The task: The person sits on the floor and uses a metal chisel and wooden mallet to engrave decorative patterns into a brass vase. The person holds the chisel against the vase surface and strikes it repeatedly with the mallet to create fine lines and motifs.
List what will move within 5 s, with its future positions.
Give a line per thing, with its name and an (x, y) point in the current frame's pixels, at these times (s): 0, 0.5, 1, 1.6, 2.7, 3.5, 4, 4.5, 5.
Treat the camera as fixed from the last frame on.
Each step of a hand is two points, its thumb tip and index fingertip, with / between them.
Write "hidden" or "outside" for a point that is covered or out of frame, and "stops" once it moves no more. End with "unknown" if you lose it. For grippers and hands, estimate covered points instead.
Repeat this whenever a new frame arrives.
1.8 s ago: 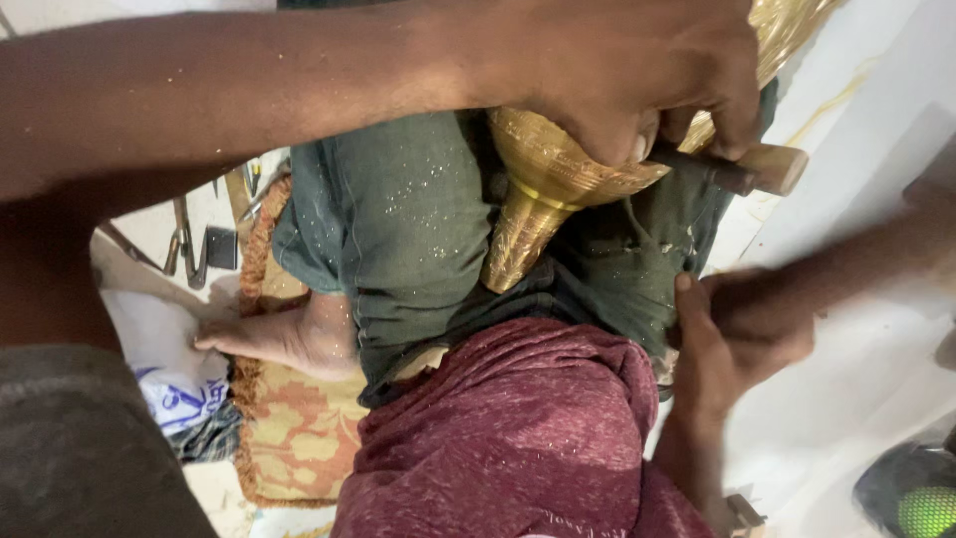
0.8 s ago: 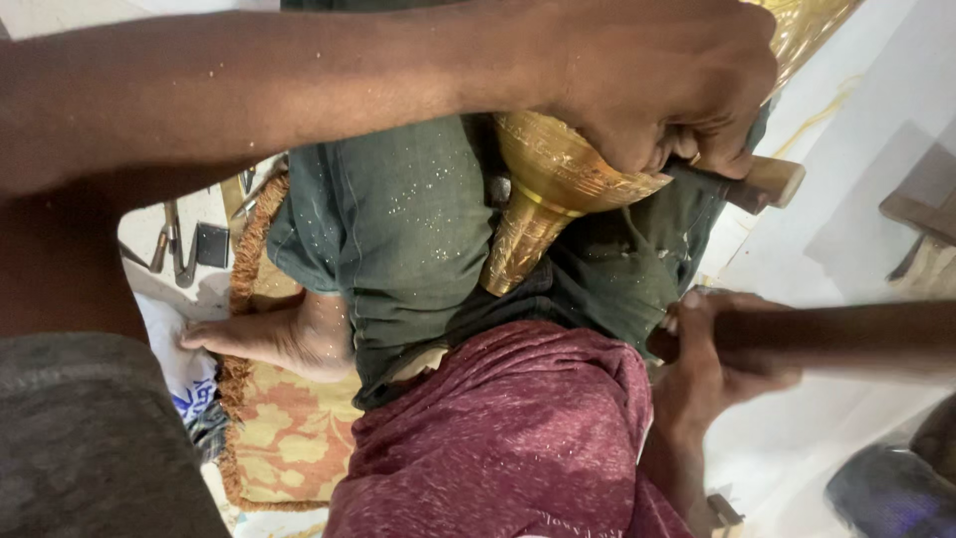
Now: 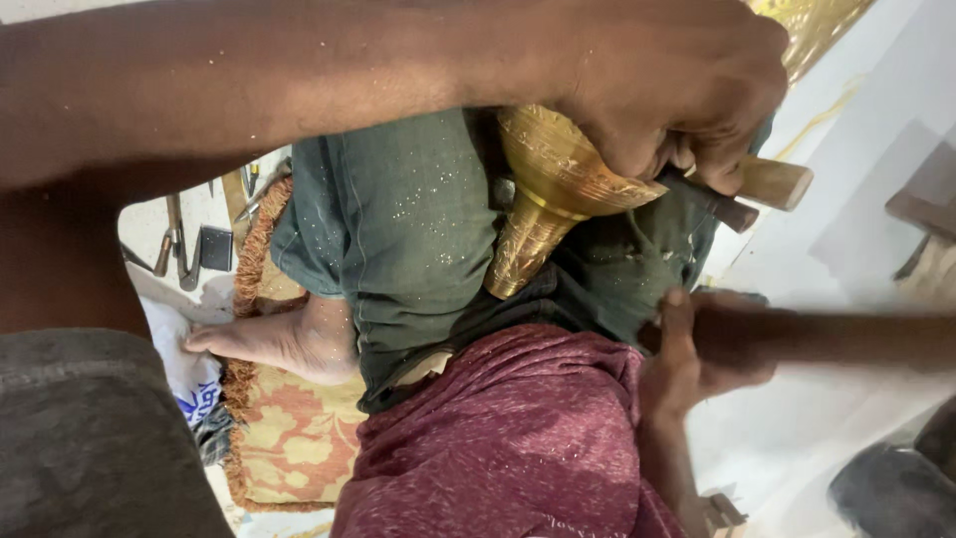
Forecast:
metal chisel: (707, 199) (716, 210) (700, 217) (686, 235) (609, 43) outside (614, 55) (618, 35) (628, 34)
wooden mallet stick: (829, 339) (832, 319) (840, 276) (838, 283) (806, 244) outside outside outside outside
left hand: (680, 156)/(665, 163) (673, 150)/(672, 129) (675, 171)/(639, 135) (674, 181)/(664, 142) (610, 75)/(638, 17) (618, 36)/outside (615, 59)/outside (620, 63)/outside (641, 59)/(616, 9)
right hand: (672, 291)/(715, 291) (678, 291)/(727, 295) (658, 277)/(682, 281) (673, 274)/(673, 287) (640, 290)/(668, 289) (816, 207)/(860, 140) outside outside outside

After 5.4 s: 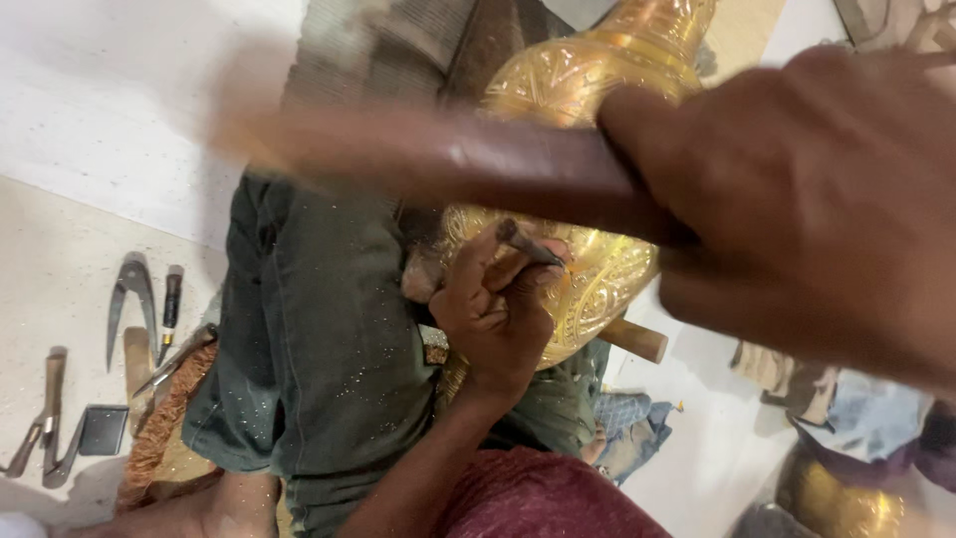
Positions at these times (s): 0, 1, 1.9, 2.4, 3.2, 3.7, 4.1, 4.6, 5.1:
metal chisel: (530, 247) (550, 252) (552, 245) (554, 242) (555, 263) (552, 260) (548, 267) stops
wooden mallet stick: (471, 164) (544, 196) (550, 179) (592, 129) (574, 211) (568, 198) (571, 215) (570, 189) (543, 159)
left hand: (534, 258)/(518, 226) (540, 259)/(535, 225) (539, 254)/(555, 222) (537, 257)/(558, 223) (529, 267)/(551, 236) (533, 270)/(552, 237) (517, 279)/(542, 238) (521, 277)/(538, 247) (519, 279)/(544, 236)
right hand: (682, 236)/(679, 190) (703, 241)/(695, 204) (725, 263)/(734, 212) (717, 253)/(722, 218) (738, 304)/(731, 243) (737, 295)/(742, 261) (744, 311)/(742, 255) (742, 312)/(746, 261) (732, 307)/(740, 261)

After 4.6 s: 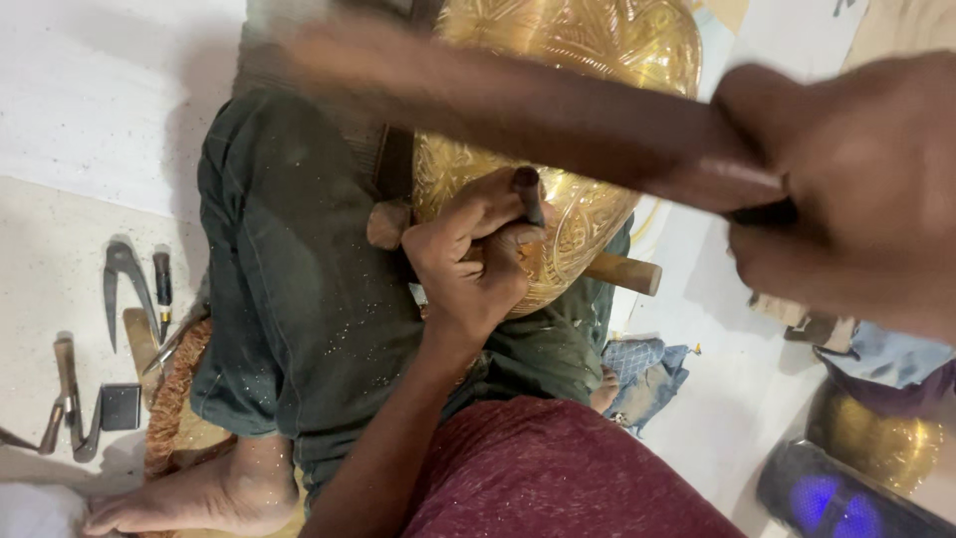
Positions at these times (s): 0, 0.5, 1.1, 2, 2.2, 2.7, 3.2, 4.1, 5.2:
metal chisel: (530, 197) (528, 202) (525, 219) (523, 242) (521, 241) hidden hidden (471, 226) (487, 233)
wooden mallet stick: (545, 117) (512, 84) (521, 161) (502, 192) (484, 185) (480, 212) (483, 214) (646, 201) (416, 145)
left hand: (505, 221)/(517, 185) (503, 223)/(521, 172) (499, 247)/(517, 206) (502, 263)/(508, 223) (495, 257)/(504, 222) (486, 262)/(482, 246) (482, 255)/(482, 239) (475, 241)/(471, 202) (471, 239)/(471, 193)
right hand: (744, 230)/(745, 171) (732, 225)/(739, 173) (717, 233)/(716, 178) (696, 248)/(710, 203) (700, 261)/(706, 219) (688, 282)/(684, 216) (664, 273)/(661, 214) (619, 351)/(628, 303) (659, 272)/(648, 213)

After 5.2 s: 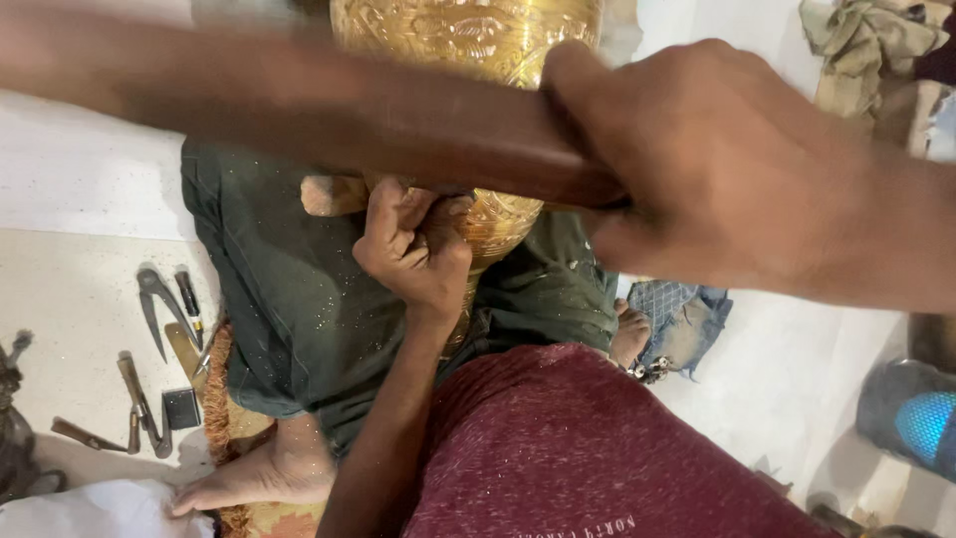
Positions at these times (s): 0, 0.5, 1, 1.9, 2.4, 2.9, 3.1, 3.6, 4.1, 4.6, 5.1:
metal chisel: (450, 190) hidden hidden hidden hidden hidden hidden hidden hidden (276, 203) outside
wooden mallet stick: (321, 108) (396, 157) (395, 168) (288, 140) (284, 188) (254, 165) (249, 177) (296, 230) (374, 217) (668, 122) (599, 250)
left hand: (437, 200)/(420, 152) (432, 199)/(410, 159) (428, 200)/(416, 178) (420, 204)/(417, 198) (418, 219)/(409, 219) (430, 215)/(410, 190) (434, 223)/(417, 199) (466, 234)/(435, 230) (450, 224)/(439, 245) (310, 198)/(249, 176) (459, 11)/outside
right hand: (607, 180)/(584, 121) (583, 174)/(546, 128) (591, 191)/(557, 152) (502, 178)/(454, 119) (540, 191)/(509, 155) (521, 184)/(497, 146) (547, 203)/(508, 141) (536, 216)/(508, 161) (546, 194)/(498, 143) (605, 222)/(634, 183) (560, 308)/(571, 298)

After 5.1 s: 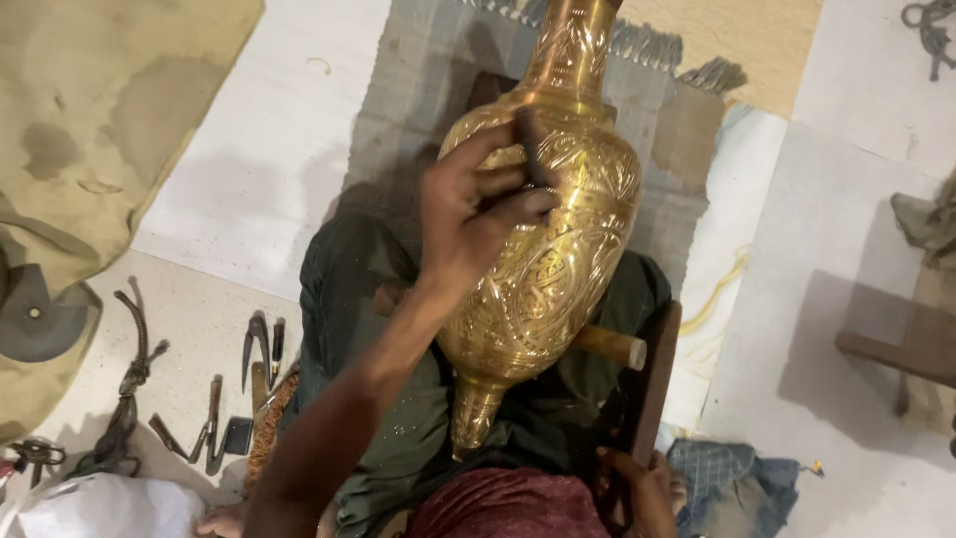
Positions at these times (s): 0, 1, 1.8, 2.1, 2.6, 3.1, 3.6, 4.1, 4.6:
metal chisel: (532, 149) (620, 218) (619, 216) (612, 208) (606, 210) (611, 214) (601, 214) (587, 211) (575, 212)
wooden mallet stick: (651, 396) (818, 221) (822, 209) (683, 187) (827, 162) (782, 153) (823, 198) (742, 200) (626, 179)
left hand: (541, 190)/(535, 130) (559, 218)/(637, 192) (548, 221)/(618, 194) (550, 217)/(618, 184) (560, 220)/(601, 199) (558, 218)/(601, 201) (549, 225)/(586, 204) (531, 234)/(570, 204) (524, 241)/(562, 204)
right hand: (600, 445)/(615, 438) (712, 348)/(729, 330) (706, 322)/(713, 308) (713, 317)/(723, 307) (711, 306)/(723, 296) (695, 307)/(712, 294) (707, 309)/(721, 295) (701, 306)/(705, 297) (692, 295)/(707, 279)

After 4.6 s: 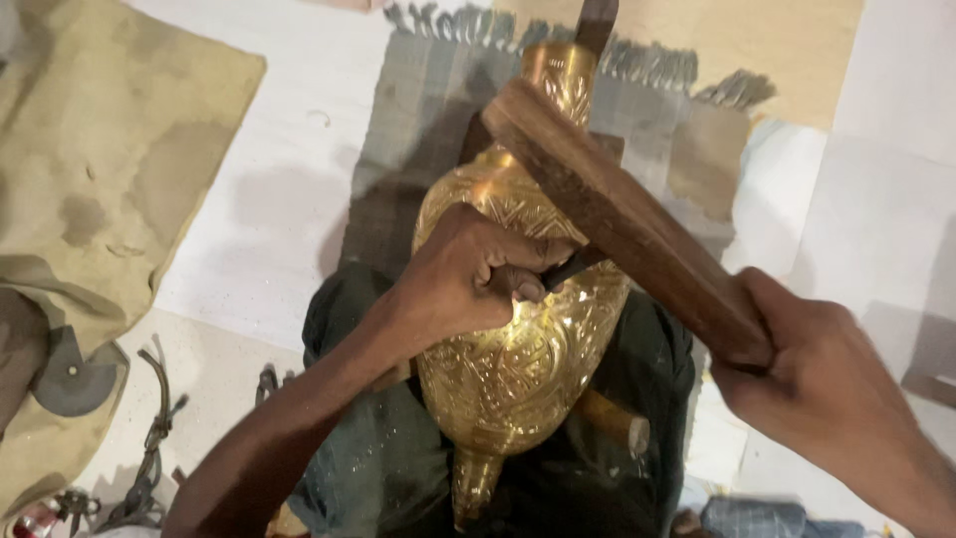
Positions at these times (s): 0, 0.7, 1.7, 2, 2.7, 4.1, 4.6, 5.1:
metal chisel: (569, 266) (558, 261) (553, 261) (551, 267) (547, 276) (555, 276) stops
wooden mallet stick: (627, 224) (753, 201) (666, 232) (584, 202) (561, 205) (808, 82) (765, 98) (710, 121)
left hand: (517, 298)/(555, 259) (510, 293)/(535, 264) (517, 303)/(538, 263) (509, 308)/(535, 263) (519, 317)/(537, 264) (527, 330)/(538, 263) stops
right hand: (705, 352)/(722, 334) (734, 350)/(736, 309) (712, 316)/(713, 285) (725, 307)/(723, 281) (699, 310)/(693, 262) (727, 274)/(728, 240) (695, 264)/(702, 237) (677, 275)/(685, 240)

